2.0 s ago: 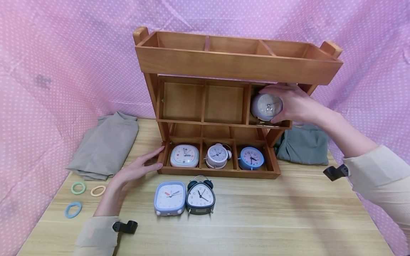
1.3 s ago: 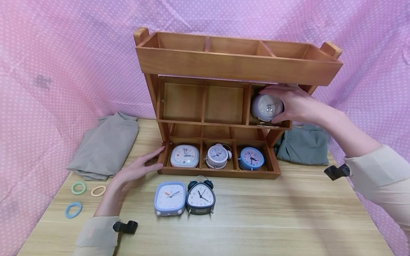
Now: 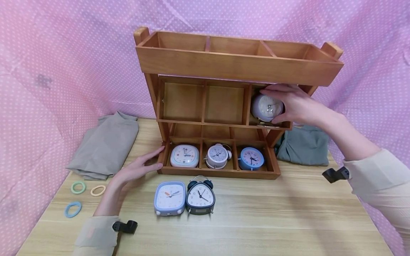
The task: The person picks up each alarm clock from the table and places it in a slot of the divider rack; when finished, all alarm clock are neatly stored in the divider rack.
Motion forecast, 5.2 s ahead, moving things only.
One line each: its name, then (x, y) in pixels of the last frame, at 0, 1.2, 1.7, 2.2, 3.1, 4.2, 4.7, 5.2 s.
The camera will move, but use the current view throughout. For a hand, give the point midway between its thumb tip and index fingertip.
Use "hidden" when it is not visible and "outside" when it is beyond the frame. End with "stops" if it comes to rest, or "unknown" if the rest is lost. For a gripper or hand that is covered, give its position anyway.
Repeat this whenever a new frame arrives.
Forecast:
dark teal twin-bell alarm clock: (201, 196) (201, 196) (200, 196) (200, 196) (200, 196) (201, 194) (212, 166) (222, 134)
right hand: (267, 108) (197, 178) (194, 199) (195, 200) (194, 199) (197, 196) (207, 170) (218, 138)

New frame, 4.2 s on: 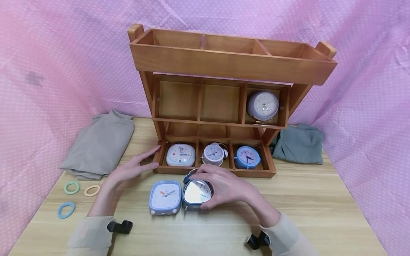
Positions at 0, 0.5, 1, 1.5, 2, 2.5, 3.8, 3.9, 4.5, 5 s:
dark teal twin-bell alarm clock: (197, 193) (207, 165) (218, 133) (224, 115) (226, 107) (224, 107) stops
right hand: (193, 196) (203, 169) (214, 137) (220, 117) (223, 108) (221, 108) (218, 108) stops

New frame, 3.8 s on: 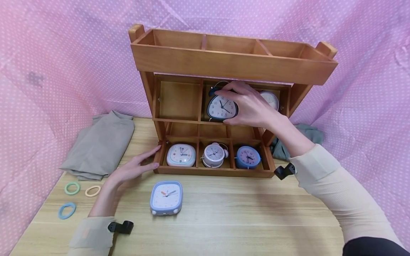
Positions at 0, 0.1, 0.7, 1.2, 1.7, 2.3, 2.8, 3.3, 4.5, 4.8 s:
right hand: (219, 108) (218, 108) (218, 108) (218, 109) (218, 110) (218, 110) (218, 110) (217, 109) (158, 192) (159, 199)

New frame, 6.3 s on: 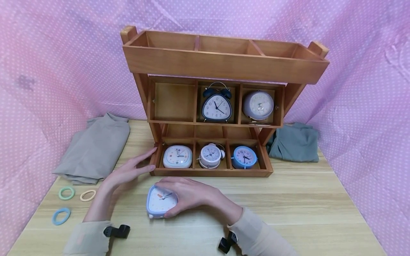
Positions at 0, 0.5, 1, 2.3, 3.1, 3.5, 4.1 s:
square light blue alarm clock: (162, 201) (165, 176) (172, 119) (171, 101) stops
right hand: (156, 202) (161, 179) (166, 121) (166, 101) stops

